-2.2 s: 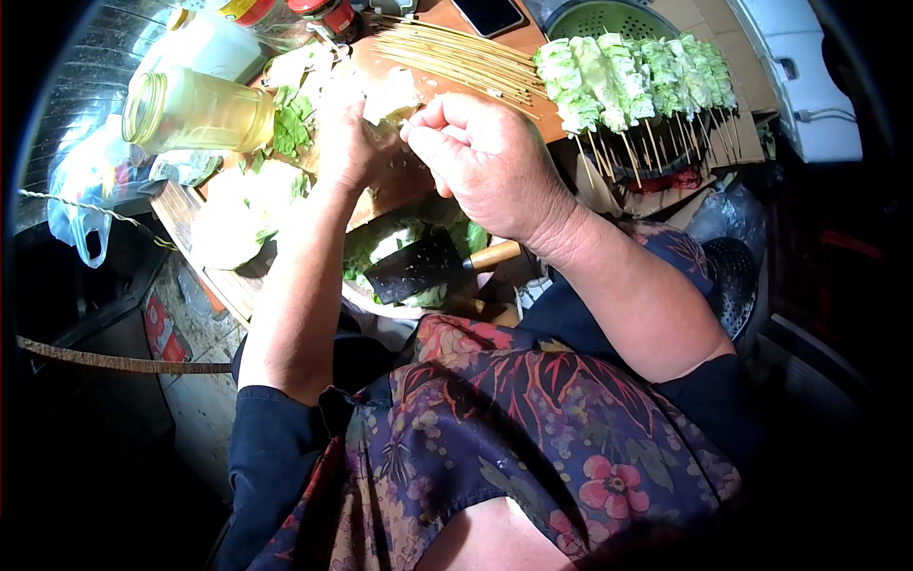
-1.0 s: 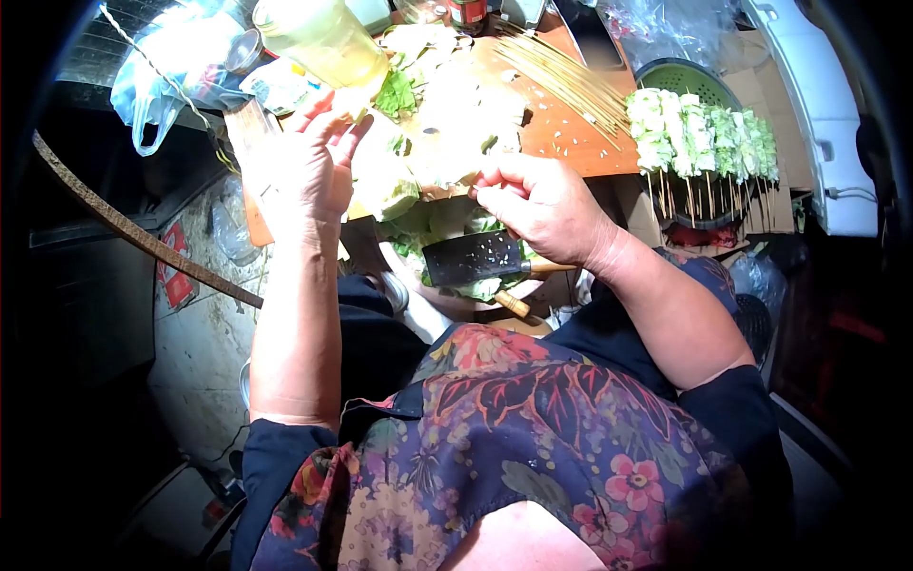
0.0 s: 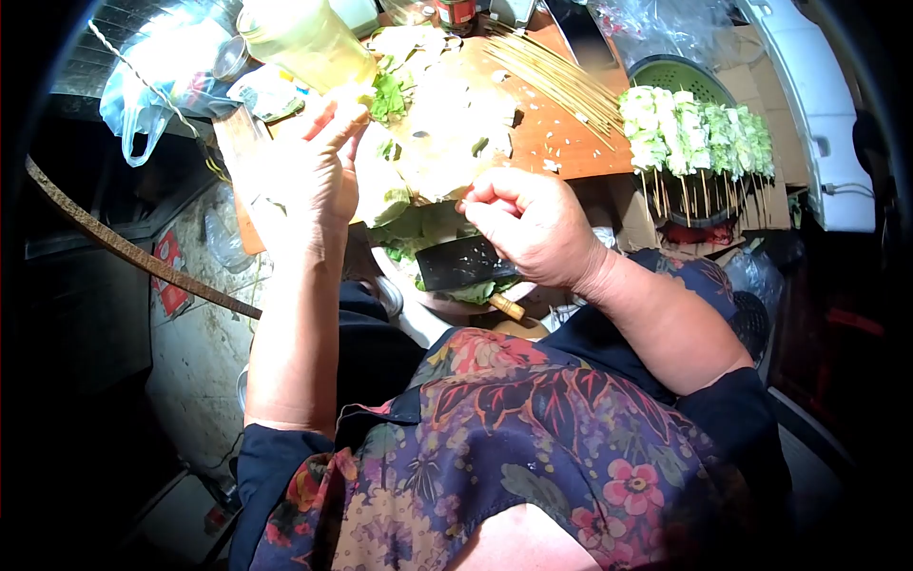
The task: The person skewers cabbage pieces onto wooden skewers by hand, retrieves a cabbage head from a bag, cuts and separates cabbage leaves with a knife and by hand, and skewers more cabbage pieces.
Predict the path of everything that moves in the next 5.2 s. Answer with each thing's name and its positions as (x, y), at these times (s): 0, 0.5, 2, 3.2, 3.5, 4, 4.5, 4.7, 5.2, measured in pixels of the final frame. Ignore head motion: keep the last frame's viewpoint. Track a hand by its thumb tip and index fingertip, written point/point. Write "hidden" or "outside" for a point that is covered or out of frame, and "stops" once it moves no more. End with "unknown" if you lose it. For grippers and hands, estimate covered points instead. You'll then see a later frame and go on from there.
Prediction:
wooden skewer threaded with cabbage: (444, 171) (482, 140) (498, 141) (563, 100) (556, 99) (550, 105) (510, 133) stops
small pale cabbage piece: (347, 100) (450, 119) hidden hidden hidden hidden hidden hidden hidden
small pale cabbage piece: hidden hidden hidden hidden hidden hidden (421, 66) (418, 72) (464, 101)
left hand: (350, 114)/(338, 98) (430, 113)/(446, 99) (432, 96)/(425, 90) (473, 83)/(474, 78) (507, 106)/(497, 110) (503, 89)/(496, 84) (417, 67)/(417, 62) (417, 70)/(412, 54) (447, 98)/(454, 80)
right hand: (472, 211)/(469, 215) (496, 172)/(493, 182) (528, 177)/(525, 191) (581, 134)/(575, 149) (577, 131)/(562, 136) (572, 133)/(562, 146) (535, 164)/(524, 172) (527, 169)/(515, 178) (521, 166)/(516, 176)

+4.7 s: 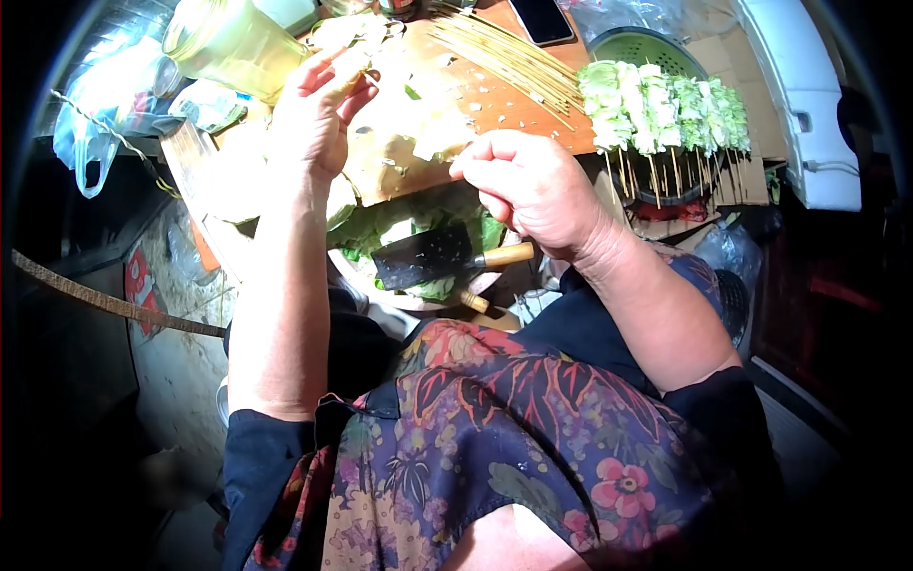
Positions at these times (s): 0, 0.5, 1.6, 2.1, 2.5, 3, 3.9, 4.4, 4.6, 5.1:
wooden skewer threaded with cabbage: (439, 134) (443, 130) (500, 106) stops
cleaver with wooden handle: (432, 257) (432, 257) (432, 257) (433, 254) (429, 261) (409, 172) (381, 160) (395, 118) (417, 107) (426, 140)
cabbage wedge: hidden hidden (328, 193) (334, 193) (360, 177) (382, 165) (384, 164) (385, 148) (397, 140) (403, 106)
small pale cabbage piece: (349, 67) (399, 95) hidden hidden hidden hidden hidden hidden hidden hidden
left hand: (347, 66)/(343, 48) (378, 94)/(387, 72) (287, 199)/(269, 190) (317, 199)/(307, 193) (346, 184)/(338, 179) (374, 155)/(362, 161) (371, 153)/(358, 155) (367, 146)/(370, 124) (383, 151)/(387, 134) (407, 130)/(391, 104)
right hand: (468, 166)/(456, 177) (463, 162)/(459, 174) (523, 144)/(526, 136) (495, 257)/(490, 247) (500, 267)/(491, 253) (458, 244)/(458, 212) (416, 214)/(418, 191) (428, 199)/(432, 164) (450, 192)/(454, 163) (468, 211)/(474, 184)

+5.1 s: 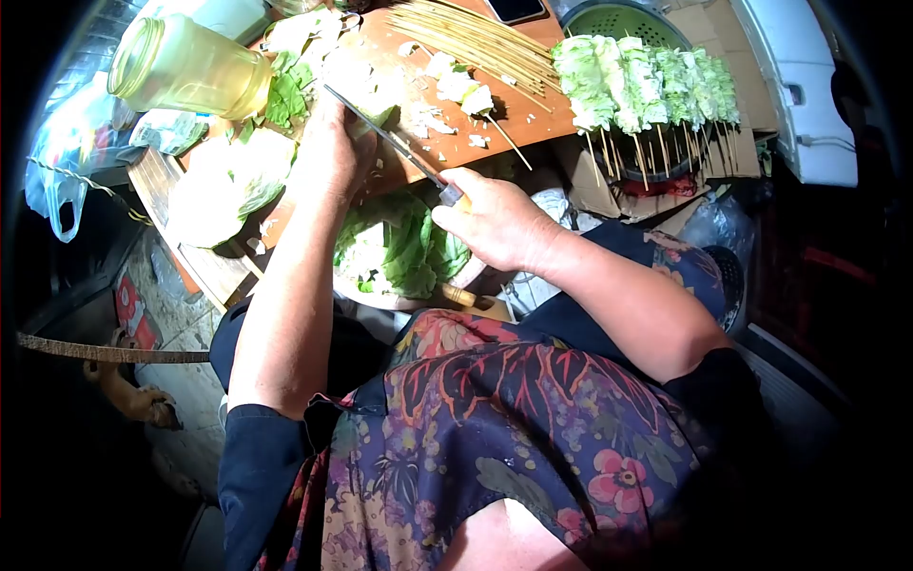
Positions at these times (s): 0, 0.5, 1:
cleaver with wooden handle: (391, 140) (376, 130) (374, 147)
left hand: (371, 130)/(351, 104) (363, 133)/(345, 112) (346, 124)/(340, 129)
right hand: (441, 214)/(446, 182) (422, 190)/(429, 164) (433, 219)/(438, 195)

